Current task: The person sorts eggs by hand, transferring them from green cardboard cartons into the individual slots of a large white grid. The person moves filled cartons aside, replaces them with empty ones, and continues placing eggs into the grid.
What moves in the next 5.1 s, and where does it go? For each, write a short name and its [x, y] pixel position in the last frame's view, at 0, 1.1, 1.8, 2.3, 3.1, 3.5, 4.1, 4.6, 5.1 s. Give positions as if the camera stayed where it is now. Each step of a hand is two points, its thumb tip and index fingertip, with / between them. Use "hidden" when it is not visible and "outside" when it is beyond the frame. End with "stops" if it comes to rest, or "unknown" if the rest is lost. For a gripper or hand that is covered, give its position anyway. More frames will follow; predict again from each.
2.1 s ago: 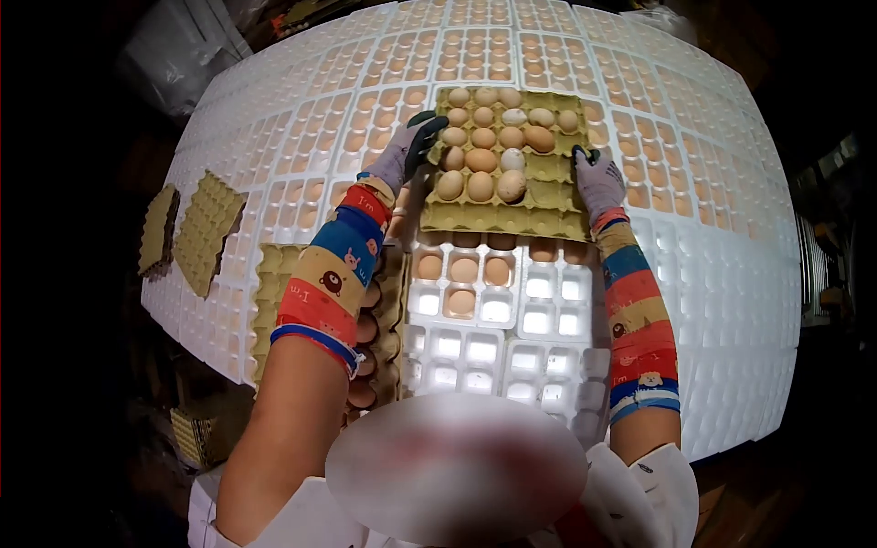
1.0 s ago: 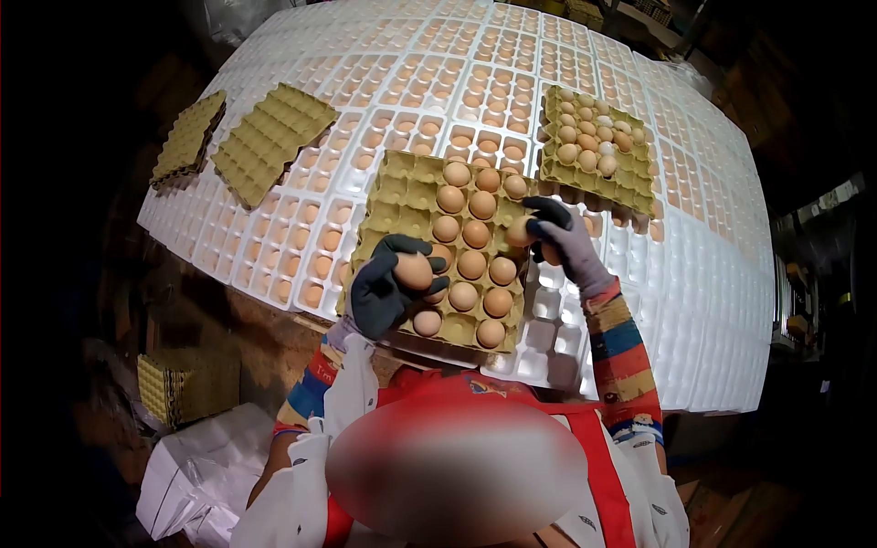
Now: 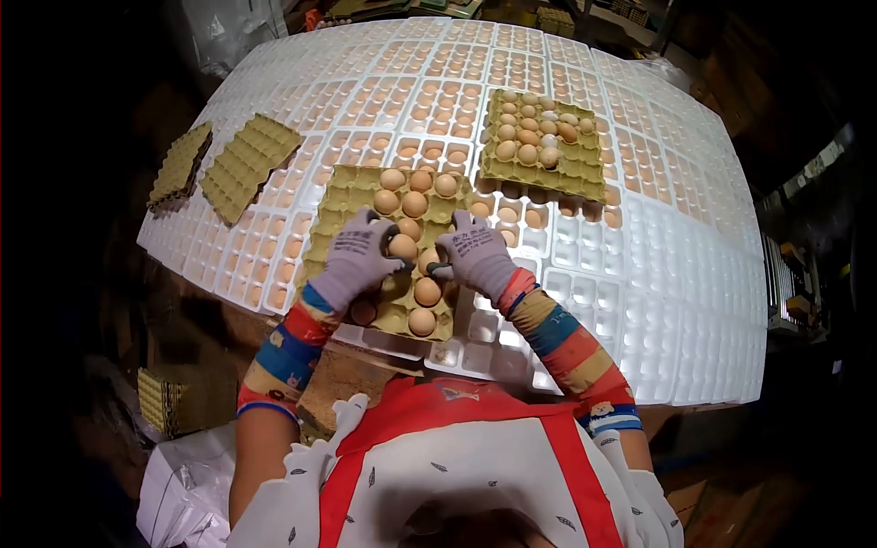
brown egg: [428, 290] [428, 290] [441, 283] [467, 300] hidden hidden hidden hidden hidden
brown egg: [422, 322] [422, 322] [422, 322] [448, 265] hidden hidden hidden hidden hidden
brown egg: hidden [368, 280] [368, 280] [367, 275] [382, 235] hidden hidden hidden hidden
brown egg: hidden [372, 253] [372, 253] [372, 253] [388, 222] hidden hidden hidden hidden
left hand: [402, 258]/[397, 224] [535, 277]/[532, 259] [357, 326]/[357, 294] [365, 301]/[369, 262] [395, 256]/[392, 220] [574, 291]/[574, 264] [607, 296]/[612, 265] [381, 234]/[377, 204] [397, 201]/[393, 181]
right hand: [439, 277]/[446, 251] [555, 246]/[551, 221] [444, 288]/[437, 264] [435, 277]/[431, 252] [597, 237]/[610, 227] [626, 232]/[629, 218] [633, 265]/[637, 249] [415, 224]/[414, 192] [441, 193]/[439, 175]

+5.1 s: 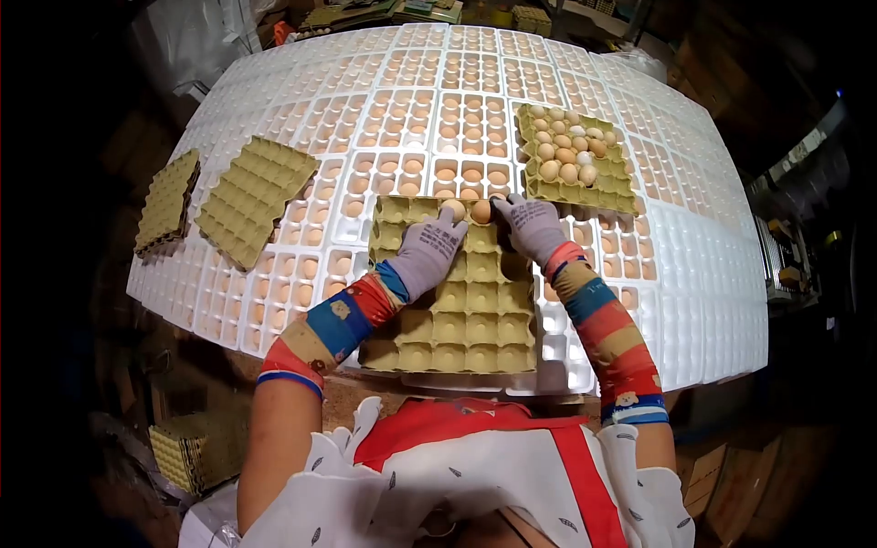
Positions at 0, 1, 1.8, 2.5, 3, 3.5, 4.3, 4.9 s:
green cardboard egg tray: [452, 284] [452, 284] [452, 284] [379, 228] [200, 181] [228, 189] stops
brown egg: [452, 210] [613, 314] [650, 331] hidden hidden hidden hidden hidden
handful of brown eggs: hidden hidden hidden hidden [358, 336] [368, 338] [325, 307] [427, 307]
handful of brown eggs: hidden hidden hidden hidden [406, 340] [439, 333] [423, 320] [525, 323]
left hand: [465, 234]/[458, 214] [613, 318]/[608, 289] [651, 363]/[666, 337] [266, 346]/[249, 303] [190, 225]/[170, 232] [375, 353]/[373, 323] [330, 313]/[346, 269] [401, 274]/[448, 281]
right hand: [510, 224]/[504, 204] [657, 305]/[662, 298] [649, 335]/[651, 319] [465, 319]/[487, 273] [414, 355]/[410, 330] [438, 344]/[449, 320] [410, 325]/[412, 299] [553, 304]/[514, 298]

